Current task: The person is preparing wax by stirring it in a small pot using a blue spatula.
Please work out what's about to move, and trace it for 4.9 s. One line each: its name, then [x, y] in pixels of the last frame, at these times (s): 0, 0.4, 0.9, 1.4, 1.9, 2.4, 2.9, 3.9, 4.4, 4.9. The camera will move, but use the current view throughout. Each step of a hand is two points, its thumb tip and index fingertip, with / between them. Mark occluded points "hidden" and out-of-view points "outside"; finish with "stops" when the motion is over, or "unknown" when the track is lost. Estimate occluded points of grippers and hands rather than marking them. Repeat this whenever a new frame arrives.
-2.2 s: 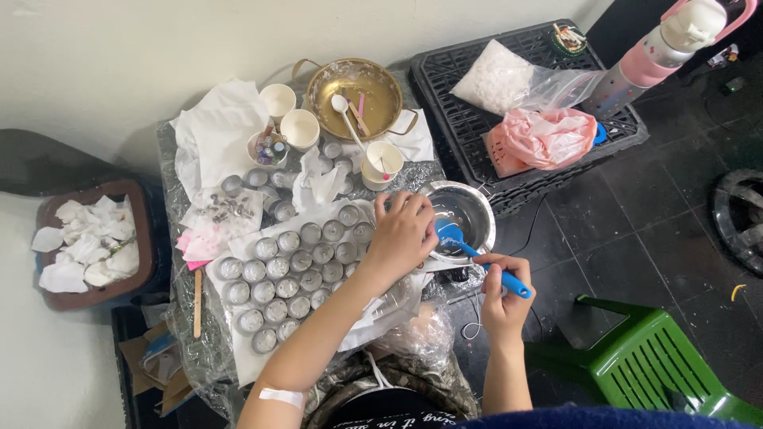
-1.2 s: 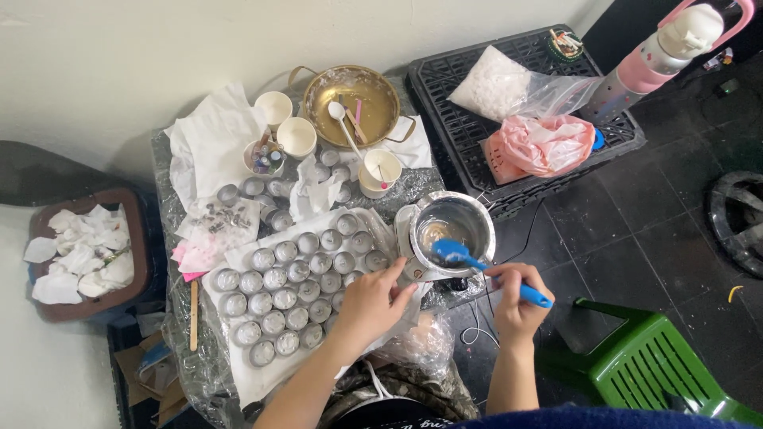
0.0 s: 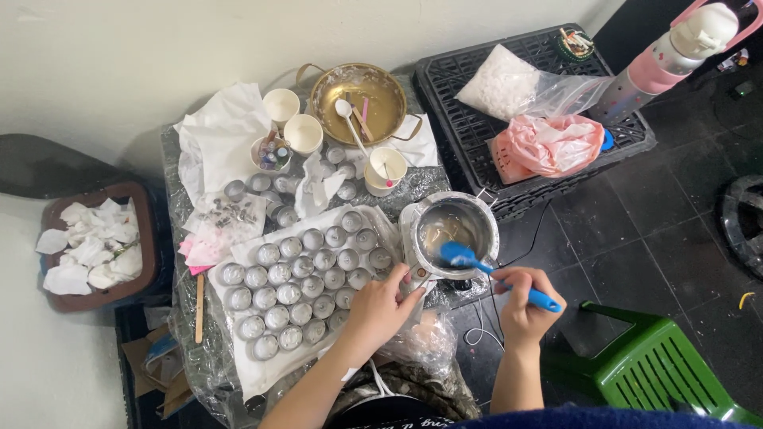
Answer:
blue spatula: [492, 273] [479, 269] [491, 272] [486, 258] [485, 270] [493, 257] [499, 230] [492, 202] [467, 188] [459, 198]
left hand: [422, 291]/[408, 281] [424, 291]/[408, 281] [423, 291]/[409, 281] [421, 283]/[405, 270] [421, 284]/[405, 259] [422, 283]/[406, 258] [422, 284]/[405, 260] [408, 267]/[398, 246] [412, 271]/[402, 242] [411, 258]/[402, 232]
right hand: [519, 268]/[505, 269] [505, 267]/[493, 274] [519, 266]/[500, 273] [501, 260]/[494, 263] [513, 260]/[496, 269] [517, 254]/[502, 260] [505, 226]/[517, 220] [494, 194]/[503, 188] [473, 179]/[477, 175] [461, 198]/[462, 188]

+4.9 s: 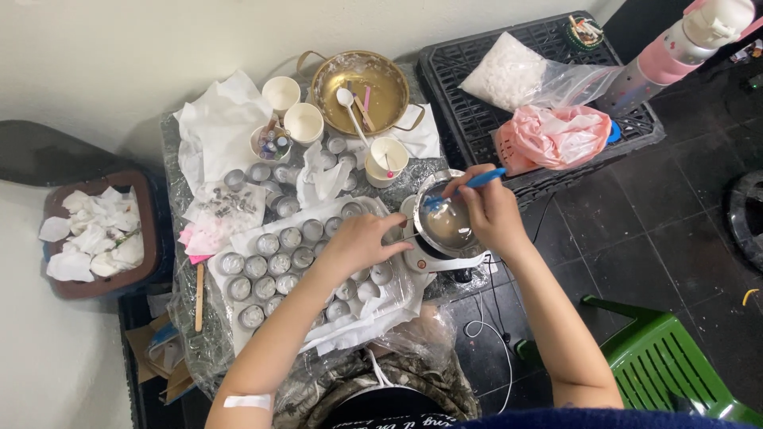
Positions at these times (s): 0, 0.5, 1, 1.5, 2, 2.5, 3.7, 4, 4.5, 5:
blue spatula: [463, 187] [485, 183] [494, 200] [504, 199] [482, 204] [492, 206] [495, 224] [498, 224] [492, 219] [490, 235]
left hand: [412, 247]/[404, 221] [416, 246]/[401, 230] [413, 246]/[393, 238] [416, 240]/[389, 241] [416, 244]/[390, 243] [411, 249]/[387, 242] [416, 248]/[380, 247] [415, 247]/[383, 246] stops
right hand: [464, 187]/[466, 177] [495, 176]/[497, 174] [504, 208]/[490, 198] [507, 194]/[509, 188] [489, 203]/[487, 190] [498, 219]/[487, 210] [498, 246]/[488, 229] [499, 238]/[492, 223] [484, 211]/[491, 214] [484, 215]/[485, 234]

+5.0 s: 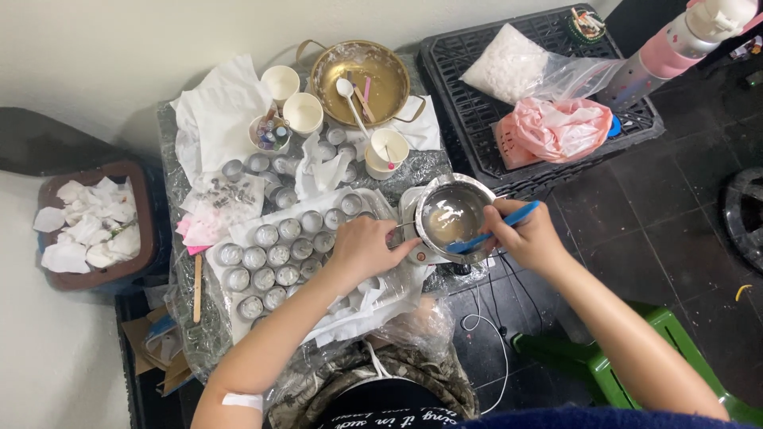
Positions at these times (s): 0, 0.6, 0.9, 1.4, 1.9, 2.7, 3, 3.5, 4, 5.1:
blue spatula: [491, 231] [449, 199] [454, 171] [488, 210] [499, 241] [501, 243] [527, 228] [506, 227] [490, 239] [489, 249]
left hand: [419, 244]/[388, 244] [420, 251]/[393, 243] [423, 254]/[387, 249] [423, 254]/[388, 250] [416, 250]/[396, 233] [424, 271]/[406, 245] [431, 272]/[429, 267] [442, 262]/[449, 278] [434, 270]/[446, 280] [430, 265]/[440, 281]
right hand: [485, 211]/[486, 231] [438, 169]/[437, 199] [454, 126]/[447, 156] [490, 192]/[490, 202] [509, 251]/[505, 248] [515, 240]/[506, 242] [536, 218]/[531, 220] [494, 229]/[502, 226] [488, 238]/[489, 237] [488, 232]/[484, 248]

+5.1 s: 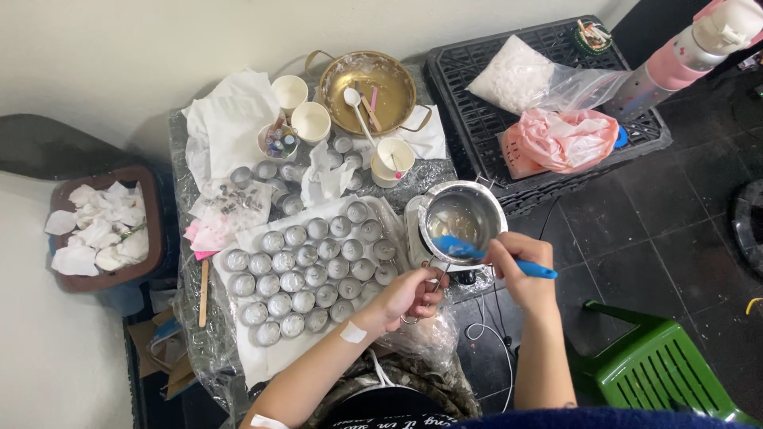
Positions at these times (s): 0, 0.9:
blue spatula: [491, 257] [483, 243]

